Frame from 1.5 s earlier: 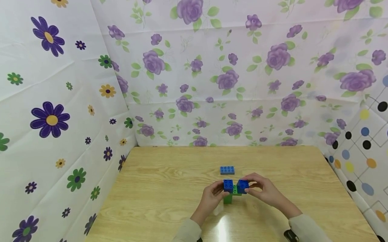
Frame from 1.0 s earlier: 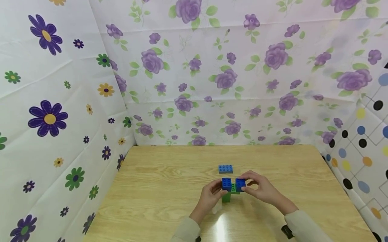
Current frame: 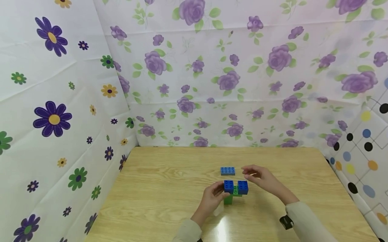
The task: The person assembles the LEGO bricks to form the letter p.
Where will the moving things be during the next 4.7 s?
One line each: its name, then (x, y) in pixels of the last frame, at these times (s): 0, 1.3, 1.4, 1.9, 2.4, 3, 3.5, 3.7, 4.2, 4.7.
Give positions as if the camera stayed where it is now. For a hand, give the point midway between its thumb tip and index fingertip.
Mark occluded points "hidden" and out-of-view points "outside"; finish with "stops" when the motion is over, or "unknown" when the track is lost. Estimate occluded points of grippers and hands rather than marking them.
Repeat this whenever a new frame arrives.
light blue 2x4 LEGO brick: (228, 171) (228, 171) (227, 171) (228, 171) (229, 170) (232, 168) (235, 169) (236, 169) (233, 171) (234, 177)
right hand: (240, 171) (228, 167) (228, 168) (229, 170) (230, 168) (233, 166) (237, 166) (238, 167) (236, 169) (236, 174)

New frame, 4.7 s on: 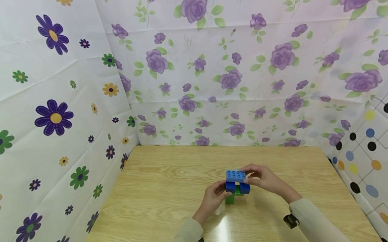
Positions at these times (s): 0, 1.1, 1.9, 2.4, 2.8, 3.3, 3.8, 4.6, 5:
right hand: (238, 173) (237, 179) (235, 179) (233, 179) (233, 179) (233, 179) (235, 178) (245, 184) (245, 184)

